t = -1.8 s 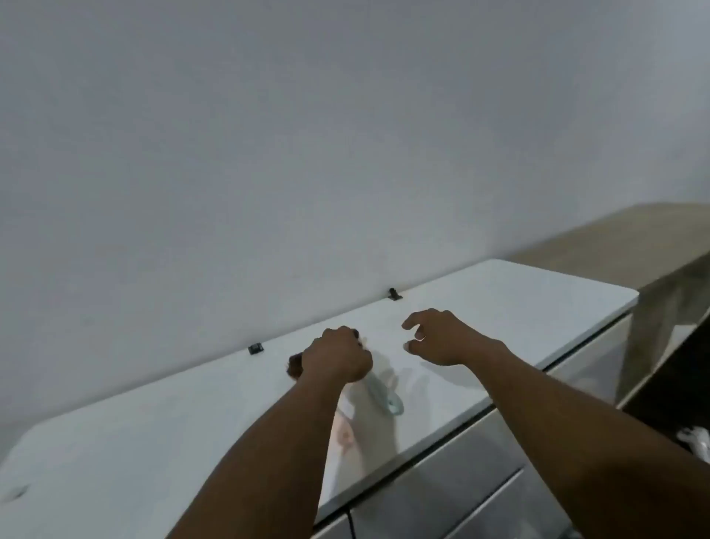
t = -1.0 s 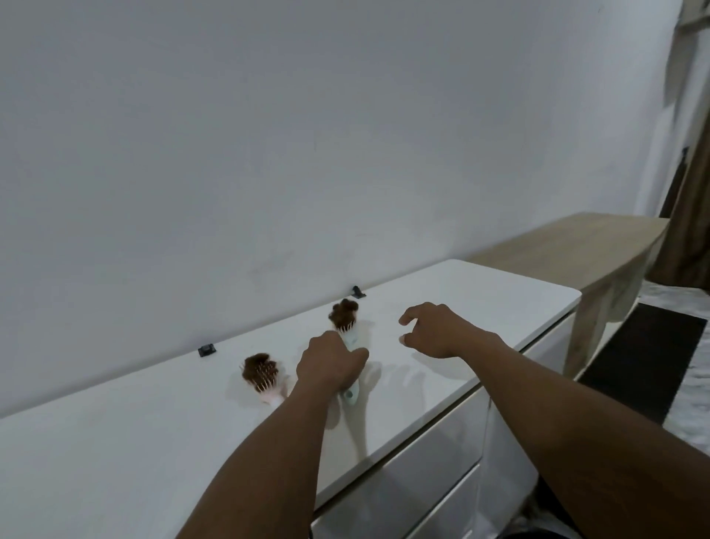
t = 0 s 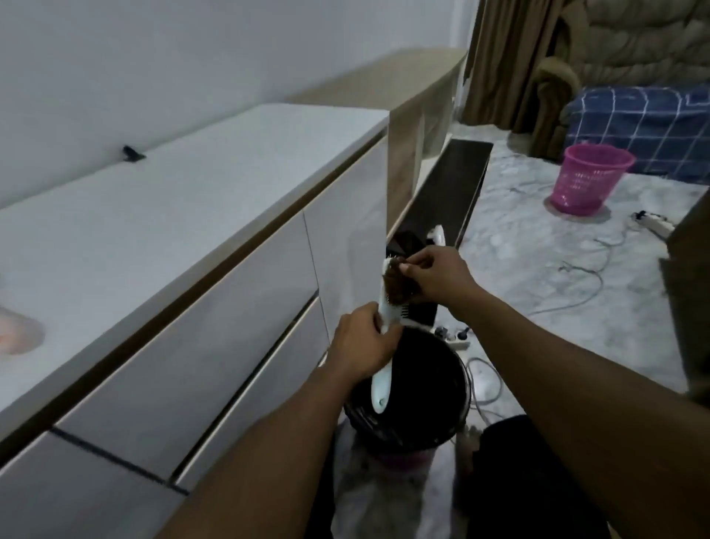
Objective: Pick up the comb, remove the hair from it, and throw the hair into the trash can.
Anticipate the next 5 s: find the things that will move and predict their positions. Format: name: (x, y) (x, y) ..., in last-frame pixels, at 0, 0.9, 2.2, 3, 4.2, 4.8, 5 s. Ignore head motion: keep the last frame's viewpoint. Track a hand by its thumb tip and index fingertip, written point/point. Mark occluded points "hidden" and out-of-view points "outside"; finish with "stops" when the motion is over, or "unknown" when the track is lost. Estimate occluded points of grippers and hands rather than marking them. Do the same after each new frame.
light blue hairbrush: (387, 328) (389, 384) (390, 365) (382, 366) (389, 371) stops
clump of brown hair: (397, 281) (401, 358) (400, 343) (396, 343) hidden hidden hidden
left hand: (398, 323)/(384, 335) (395, 376)/(399, 378) (395, 357)/(393, 364) (386, 357)/(384, 368) (395, 360)/(399, 365) (399, 361)/(397, 372) (402, 362)/(399, 371)
right hand: (400, 268)/(406, 269) (394, 343)/(400, 347) (399, 330)/(400, 338) (394, 334)/(394, 335) (391, 340)/(395, 347) (395, 341)/(400, 340) (406, 334)/(410, 342)

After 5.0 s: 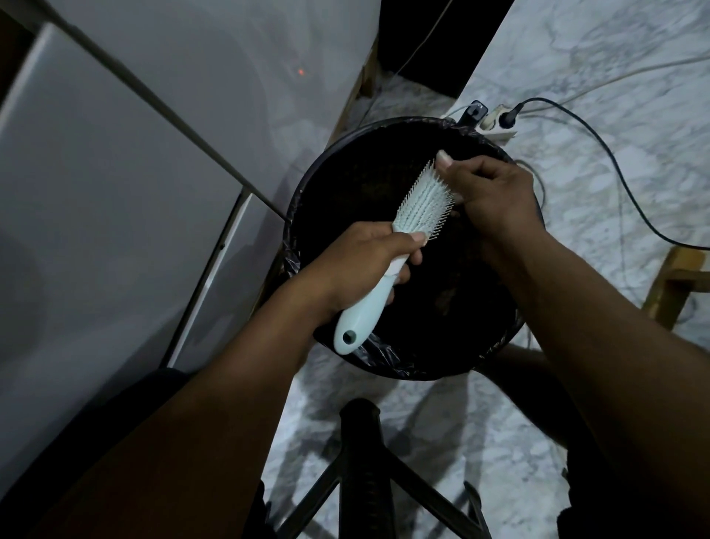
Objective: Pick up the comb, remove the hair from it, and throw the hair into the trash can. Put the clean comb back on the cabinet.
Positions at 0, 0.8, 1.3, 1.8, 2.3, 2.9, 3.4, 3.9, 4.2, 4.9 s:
light blue hairbrush: (397, 256) (392, 260) (367, 265) (364, 280) hidden hidden hidden hidden hidden hidden
left hand: (422, 237)/(414, 261) (416, 238)/(408, 265) (383, 243)/(378, 270) (384, 260)/(356, 288) unknown
right hand: (437, 157)/(445, 179) (424, 175)/(432, 189) (440, 184)/(439, 216) (402, 243)/(411, 213) unknown

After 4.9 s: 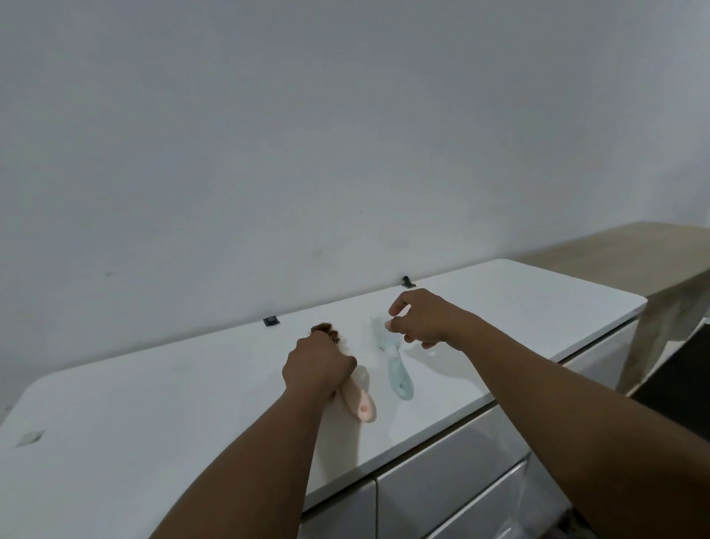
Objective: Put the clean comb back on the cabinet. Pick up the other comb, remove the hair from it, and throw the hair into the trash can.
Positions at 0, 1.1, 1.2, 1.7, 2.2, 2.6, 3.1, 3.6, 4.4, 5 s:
pink hairbrush: (346, 378) (560, 344) (593, 359) (664, 479) outside outside outside outside stops
clump of brown hair: (325, 331) (581, 281) (613, 296) (689, 424) outside outside outside outside stops
left hand: (347, 363)/(328, 351) (590, 344)/(557, 334) (626, 362)/(589, 346) (699, 480)/(681, 477) outside outside outside outside outside outside
right hand: (386, 323)/(392, 316) (593, 281)/(597, 297) (625, 302)/(634, 314) (706, 430)/outside outside outside (609, 538)/outside outside outside outside

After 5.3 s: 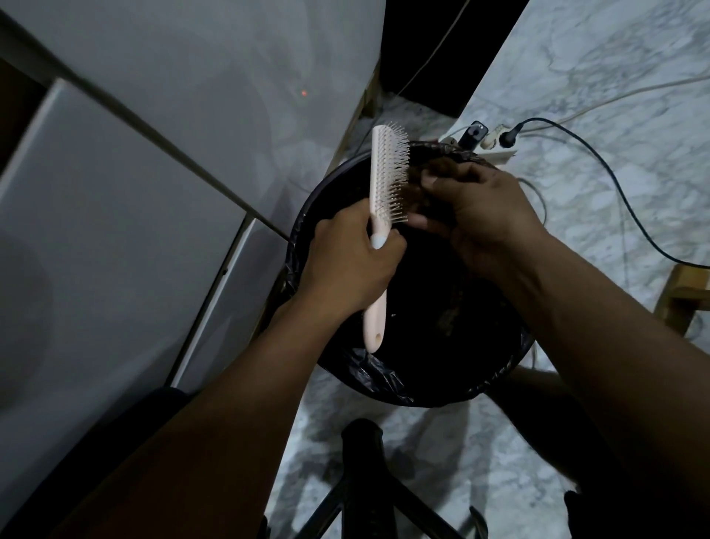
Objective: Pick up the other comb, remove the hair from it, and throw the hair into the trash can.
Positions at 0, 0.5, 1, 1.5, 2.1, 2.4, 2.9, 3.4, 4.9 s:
pink hairbrush: (380, 237) (382, 249) (381, 243) (372, 240) (389, 250) (387, 241) (398, 249) (378, 253) (389, 248)
left hand: (394, 227)/(388, 233) (393, 243)/(387, 248) (400, 235)/(385, 242) (382, 234)/(370, 242) (409, 243)/(401, 236) (410, 236)/(398, 239) (415, 246)/(414, 243) (399, 249)/(385, 253) (406, 248)/(401, 245)
right hand: (422, 182)/(424, 177) (389, 211)/(398, 180) (410, 191)/(414, 185) (434, 205)/(428, 190) (399, 190)/(401, 207) (444, 160)/(439, 177) (421, 171)/(427, 186) (416, 197)/(432, 195) (403, 183)/(420, 211)

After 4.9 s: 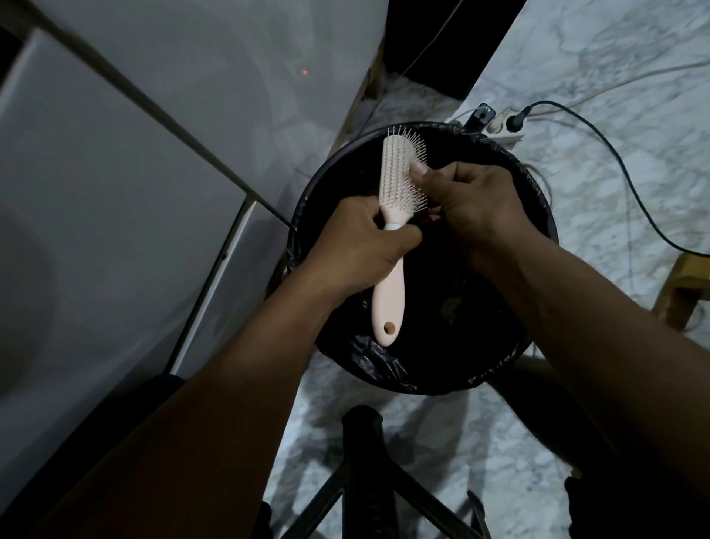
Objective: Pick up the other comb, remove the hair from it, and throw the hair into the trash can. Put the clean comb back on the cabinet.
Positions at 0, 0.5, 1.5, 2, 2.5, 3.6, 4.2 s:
pink hairbrush: (394, 233) (379, 242) hidden hidden hidden hidden hidden
left hand: (412, 233)/(407, 230) (394, 237)/(380, 239) unknown
right hand: (410, 165)/(428, 194) (422, 197)/(441, 203) (688, 172)/(667, 67) unknown

